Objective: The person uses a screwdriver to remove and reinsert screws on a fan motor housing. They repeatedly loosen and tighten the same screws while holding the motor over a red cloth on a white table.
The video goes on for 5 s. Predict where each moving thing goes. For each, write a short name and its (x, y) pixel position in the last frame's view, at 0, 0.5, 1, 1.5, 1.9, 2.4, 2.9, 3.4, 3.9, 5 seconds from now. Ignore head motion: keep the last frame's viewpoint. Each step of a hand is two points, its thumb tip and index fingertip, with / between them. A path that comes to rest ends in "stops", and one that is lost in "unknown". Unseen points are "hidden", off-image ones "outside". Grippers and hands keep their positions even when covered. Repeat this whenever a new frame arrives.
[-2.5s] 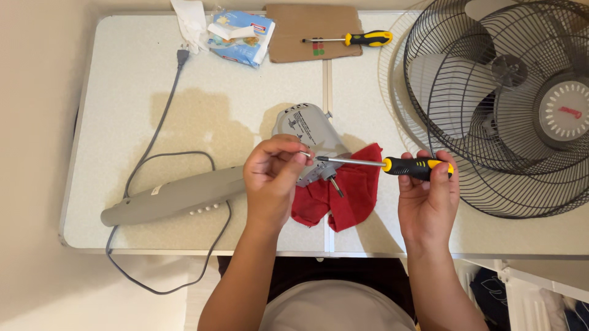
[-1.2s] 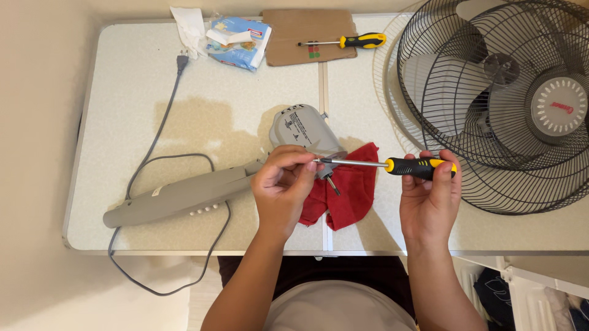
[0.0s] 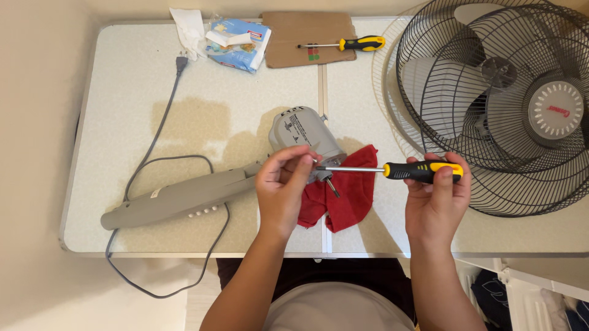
black and yellow Phillips screwdriver: (396, 171) (397, 169) (397, 168) (397, 167) (397, 167) (397, 168) (393, 168) (386, 165) (398, 165) (398, 196)
left hand: (307, 160)/(307, 150) (304, 159)/(302, 152) (304, 161)/(299, 148) (311, 163)/(300, 147) (312, 166)/(299, 148) (312, 165)/(301, 147) (315, 166)/(313, 151) (311, 169)/(306, 150) (321, 185)/(300, 138) (307, 146)/(300, 101)
right hand: (448, 169)/(449, 155) (449, 169)/(452, 156) (450, 169)/(452, 156) (451, 170)/(452, 157) (451, 170)/(453, 156) (450, 169)/(452, 158) (445, 169)/(444, 156) (423, 168)/(431, 149) (435, 169)/(442, 153) (429, 219)/(471, 203)

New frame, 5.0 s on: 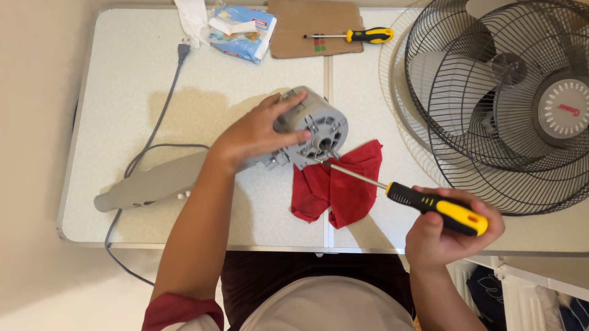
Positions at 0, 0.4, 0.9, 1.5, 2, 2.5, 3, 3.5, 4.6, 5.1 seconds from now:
black and yellow Phillips screwdriver: (401, 194) (370, 179) (351, 167) (344, 165) (336, 159) (338, 151) (336, 153) (332, 159) stops
small silver screw: (318, 161) (311, 140) (304, 134) (301, 134) (299, 135) (298, 133) (300, 135) stops
left hand: (310, 141)/(303, 95) (297, 112)/(294, 81) (297, 112)/(293, 80) (297, 113)/(292, 80) (297, 114)/(293, 80) (297, 113)/(293, 81) (299, 115)/(295, 80) stops
right hand: (432, 218)/(475, 202) (380, 204)/(429, 195) (356, 191)/(398, 179) (346, 191)/(386, 179) (341, 182)/(376, 160) (361, 176)/(394, 143) (359, 179)/(377, 158) (342, 183)/(357, 168) (357, 183)/(370, 161) (341, 181)/(350, 170)

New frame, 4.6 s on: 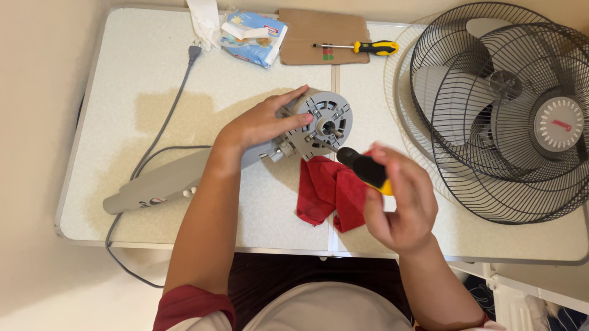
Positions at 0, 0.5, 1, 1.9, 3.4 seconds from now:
right hand: (371, 187)/(389, 166) (355, 185)/(370, 173) (354, 187)/(371, 169) (357, 191)/(375, 169) (350, 192)/(390, 194)

